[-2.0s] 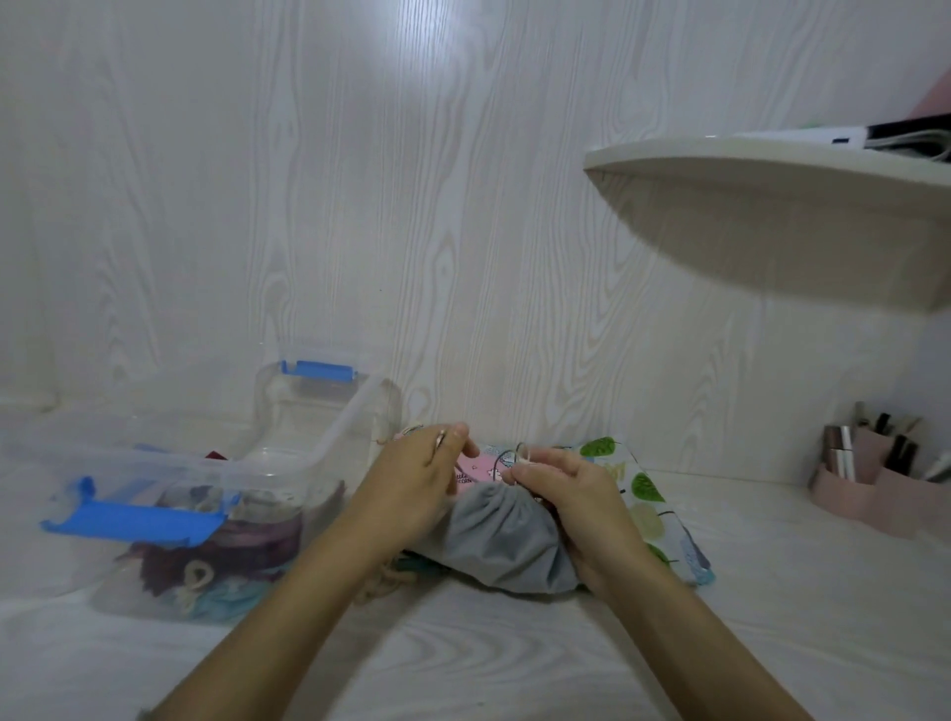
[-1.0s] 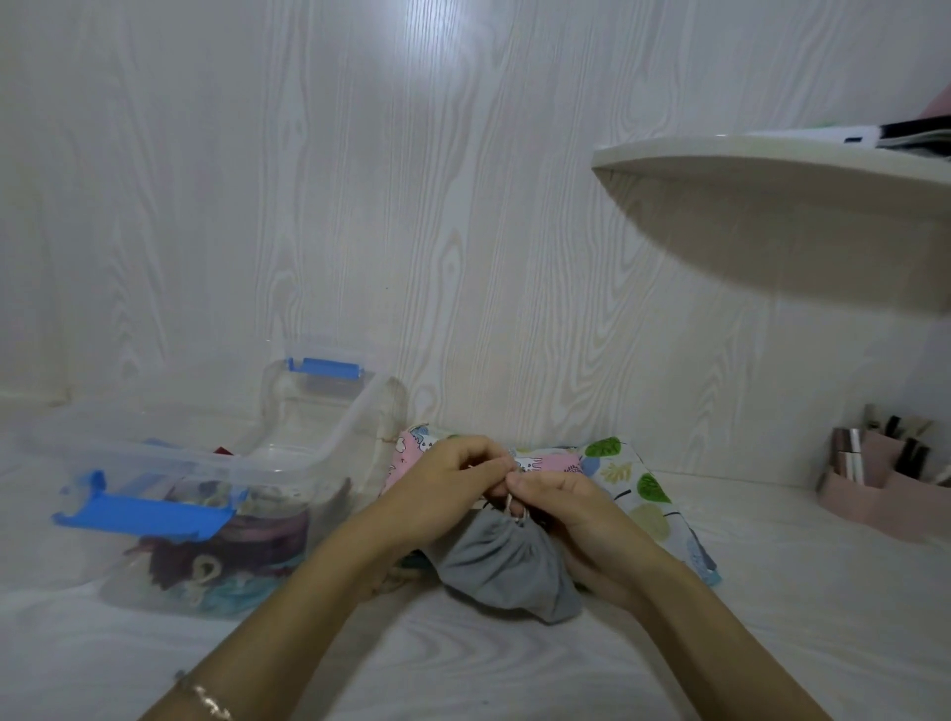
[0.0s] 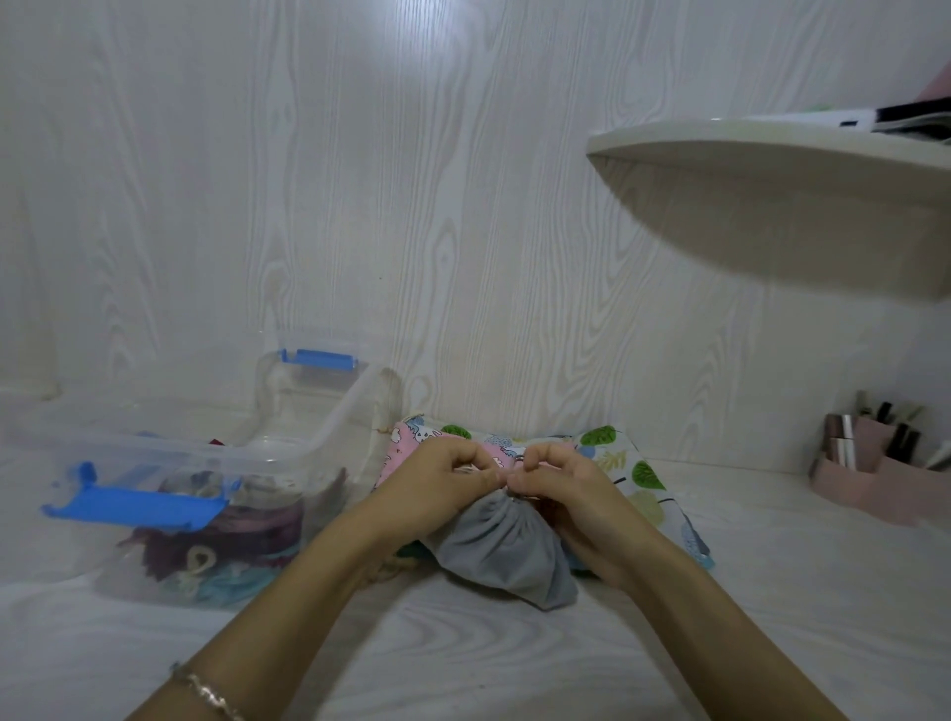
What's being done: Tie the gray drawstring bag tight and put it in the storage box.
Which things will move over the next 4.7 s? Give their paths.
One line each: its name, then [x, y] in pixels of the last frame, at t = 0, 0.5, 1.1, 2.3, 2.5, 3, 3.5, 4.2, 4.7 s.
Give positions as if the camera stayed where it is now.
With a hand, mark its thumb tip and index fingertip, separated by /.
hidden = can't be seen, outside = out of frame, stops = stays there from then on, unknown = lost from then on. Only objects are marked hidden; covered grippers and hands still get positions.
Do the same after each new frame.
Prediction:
gray drawstring bag: [502, 547] [498, 549] [494, 556] [498, 547] [502, 539] [506, 532] [503, 560] [499, 557] [496, 566]
left hand: [507, 468]/[506, 485] [509, 472]/[503, 497] [506, 480]/[492, 505] [501, 463]/[494, 487] [500, 462]/[494, 485] [480, 453]/[479, 474] [509, 478]/[508, 491] [504, 467]/[492, 473] [506, 477]/[517, 464]
right hand: [502, 484]/[522, 476] [516, 482]/[498, 468] [513, 487]/[502, 495] [503, 469]/[499, 480] [533, 464]/[534, 489] [547, 472]/[556, 490] [502, 504]/[502, 515] [498, 504]/[493, 510] [492, 507]/[490, 509]

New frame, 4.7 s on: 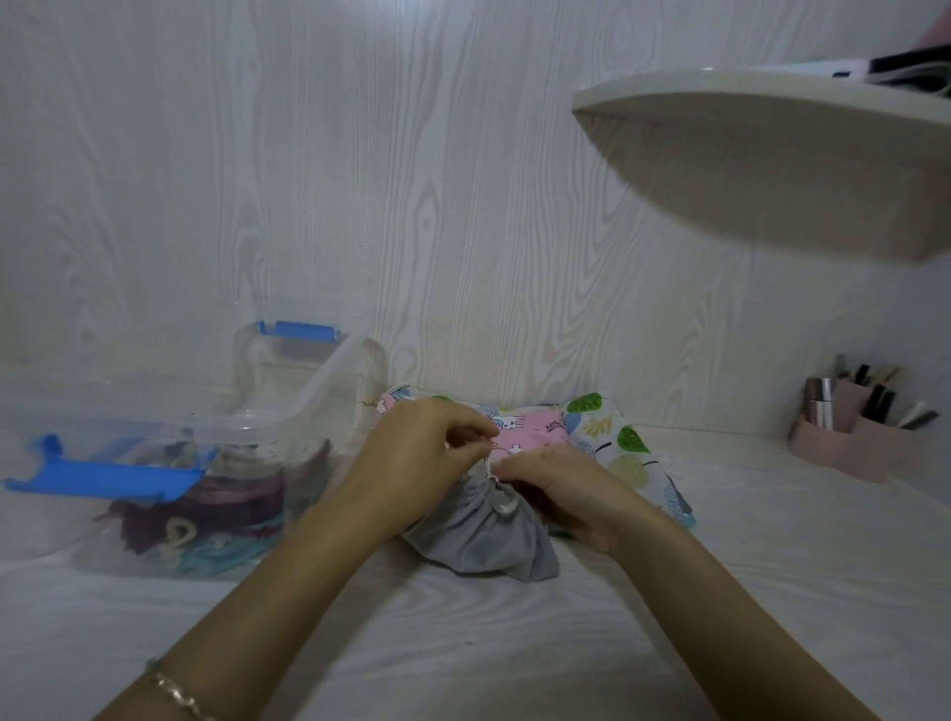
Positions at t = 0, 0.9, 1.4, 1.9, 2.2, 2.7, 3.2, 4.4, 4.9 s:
gray drawstring bag: [483, 529] [480, 558] [481, 560] [479, 562] [478, 563] [476, 555] [479, 542] [483, 530] [477, 535]
left hand: [492, 443]/[503, 429] [498, 486]/[501, 478] [496, 487]/[484, 510] [487, 503]/[479, 516] [480, 501]/[467, 513] [478, 484]/[468, 504] [480, 462]/[482, 473] [457, 472]/[461, 503] [447, 457]/[452, 490]
right hand: [478, 472]/[477, 475] [491, 516]/[488, 522] [484, 513]/[486, 521] [485, 516]/[484, 524] [487, 501]/[480, 496] [489, 484]/[471, 477] [483, 475]/[503, 462] [530, 489]/[542, 508] [498, 497]/[482, 454]

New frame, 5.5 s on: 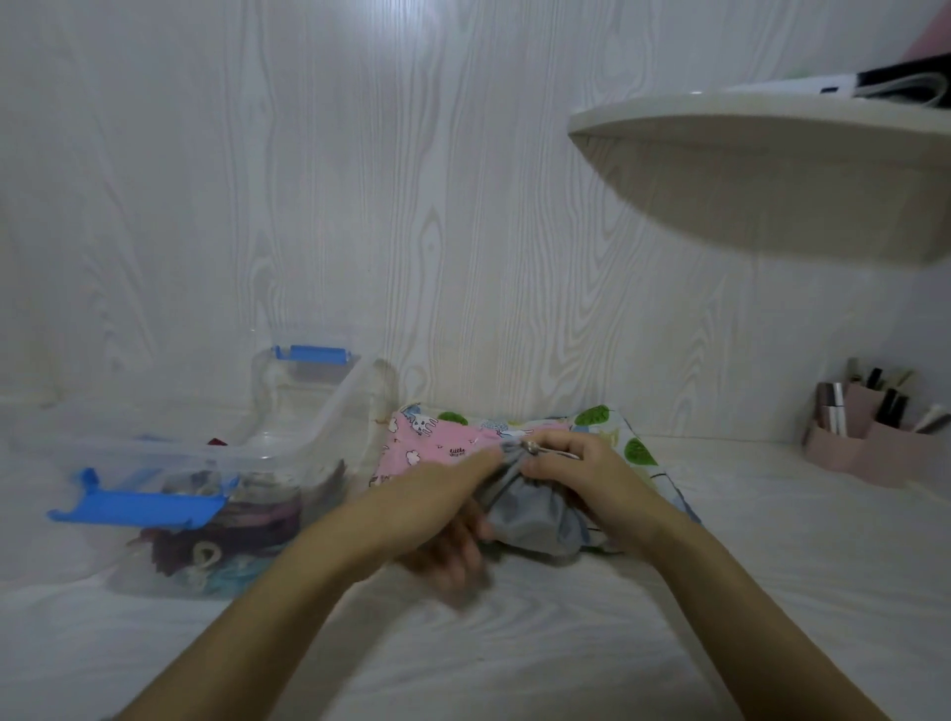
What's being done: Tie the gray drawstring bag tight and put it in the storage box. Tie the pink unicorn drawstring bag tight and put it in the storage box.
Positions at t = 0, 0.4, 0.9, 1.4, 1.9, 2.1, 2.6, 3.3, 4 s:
gray drawstring bag: [528, 505] [515, 385] [310, 246] [283, 376] [290, 457] [326, 462] [262, 460] stops
pink unicorn drawstring bag: [453, 447] [453, 447] [453, 447] [453, 447] [453, 447] [453, 447] [453, 447] [553, 450] [568, 409]
left hand: [499, 457]/[491, 542] [454, 307]/[554, 375] [237, 142]/[357, 222] [238, 296]/[283, 352] [240, 464]/[245, 485] [244, 495]/[250, 496] [443, 434]/[449, 419] [476, 396]/[470, 374] [487, 377]/[501, 381]
right hand: [515, 467]/[504, 463] [502, 355]/[489, 334] [294, 223]/[285, 191] [263, 350]/[248, 340] [274, 463]/[285, 443] [266, 481]/[283, 467] [477, 423]/[458, 419] [474, 439]/[460, 403] [615, 300]/[574, 310]

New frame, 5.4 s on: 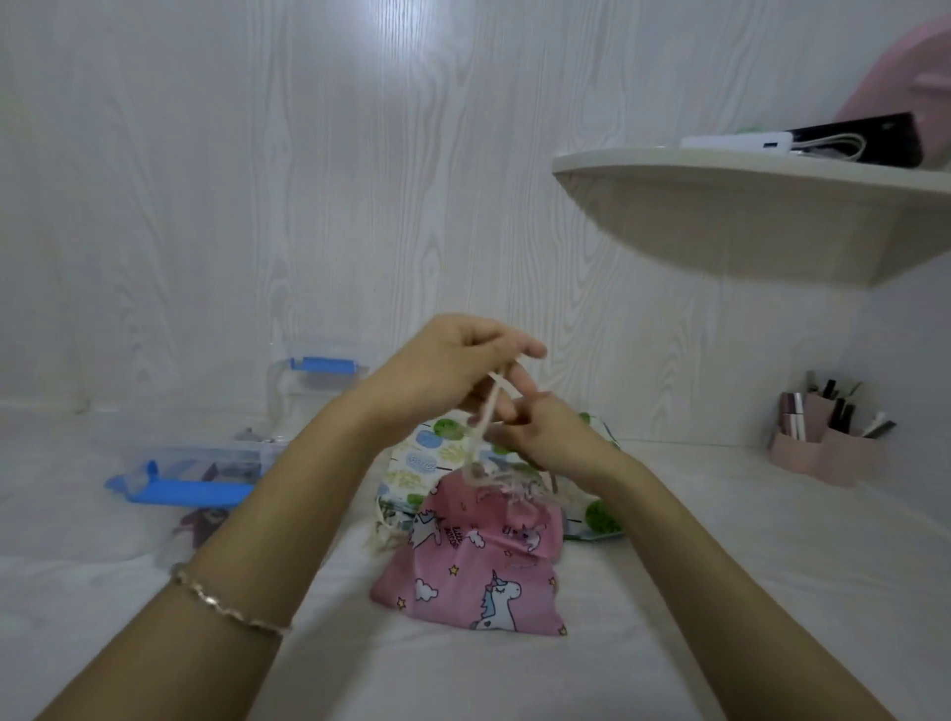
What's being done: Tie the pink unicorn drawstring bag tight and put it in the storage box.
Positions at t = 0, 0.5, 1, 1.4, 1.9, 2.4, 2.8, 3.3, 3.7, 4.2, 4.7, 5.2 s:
pink unicorn drawstring bag: [475, 556] [470, 567] [472, 570] [477, 568] [489, 575] [494, 573] [485, 575] [479, 586] [479, 583] [477, 587] [484, 583] [483, 582]
left hand: [516, 339]/[541, 356] [491, 371]/[494, 420] [492, 442]/[477, 477] [511, 459]/[506, 494] [522, 447]/[521, 488] [459, 400]/[477, 438] [428, 390]/[424, 423] [503, 410]/[526, 410] [495, 484]/[481, 443] [497, 464]/[510, 462] [490, 467]/[507, 470] [506, 465]/[503, 474]
right hand: [474, 431]/[468, 428] [487, 420]/[476, 453] [510, 425]/[495, 441] [515, 439]/[503, 465] [520, 483]/[511, 490] [566, 417]/[534, 429] [563, 423]/[536, 432] [472, 472]/[510, 506] [503, 456]/[482, 464] [508, 442]/[488, 461] [513, 444]/[492, 455] [506, 473]/[509, 456]

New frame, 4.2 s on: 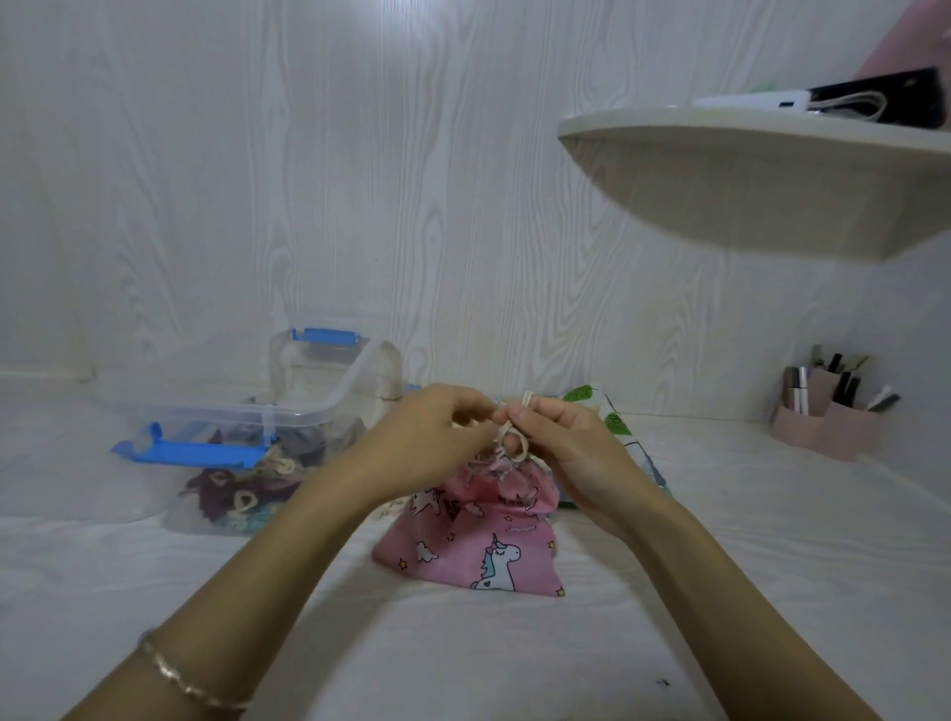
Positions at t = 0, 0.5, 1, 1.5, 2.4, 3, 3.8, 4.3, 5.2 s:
left hand: [498, 428]/[510, 428] [491, 432]/[508, 435] [507, 430]/[503, 440] [501, 419]/[495, 440] [504, 423]/[505, 433] [500, 421]/[511, 428] [502, 428]/[504, 404] [484, 430]/[489, 425] [491, 441]/[516, 424]
right hand: [509, 407]/[489, 426] [514, 410]/[493, 420] [507, 439]/[510, 422] [512, 426]/[511, 414] [516, 427]/[517, 404] [511, 431]/[518, 426] [515, 426]/[511, 430] [540, 413]/[528, 437] [508, 473]/[500, 477]

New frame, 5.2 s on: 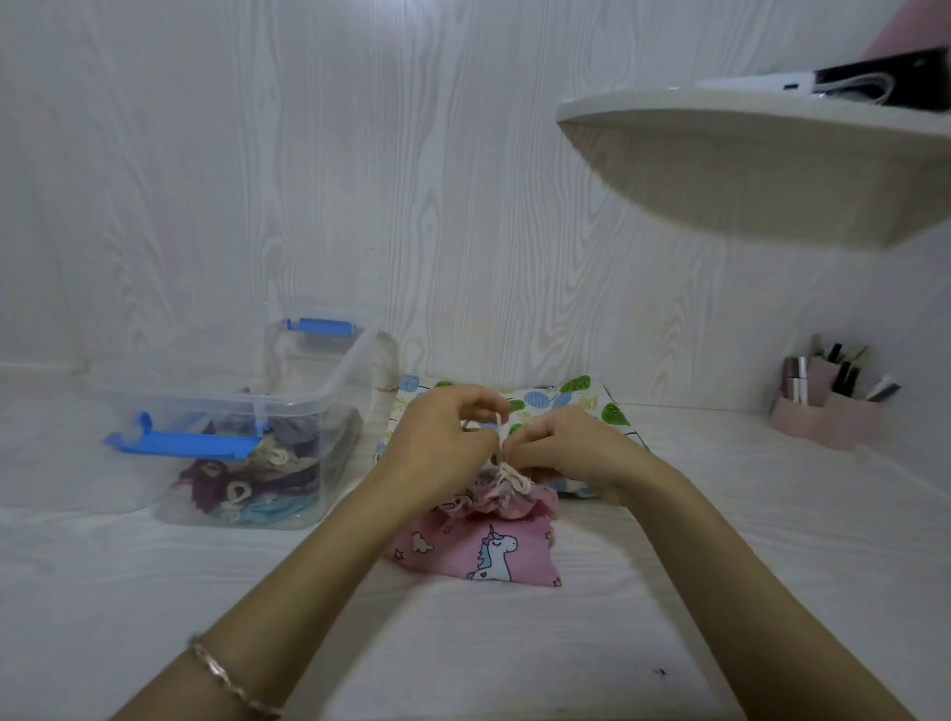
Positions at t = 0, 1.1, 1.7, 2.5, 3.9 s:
pink unicorn drawstring bag: [480, 531] [472, 526] [471, 525] [469, 523] [328, 256]
left hand: [487, 431]/[513, 413] [491, 436]/[496, 426] [492, 433]/[498, 456] [472, 446]/[479, 449] [284, 179]/[361, 236]
right hand: [505, 463]/[497, 468] [499, 445]/[504, 434] [503, 442]/[499, 442] [499, 534]/[474, 454] [337, 219]/[329, 206]

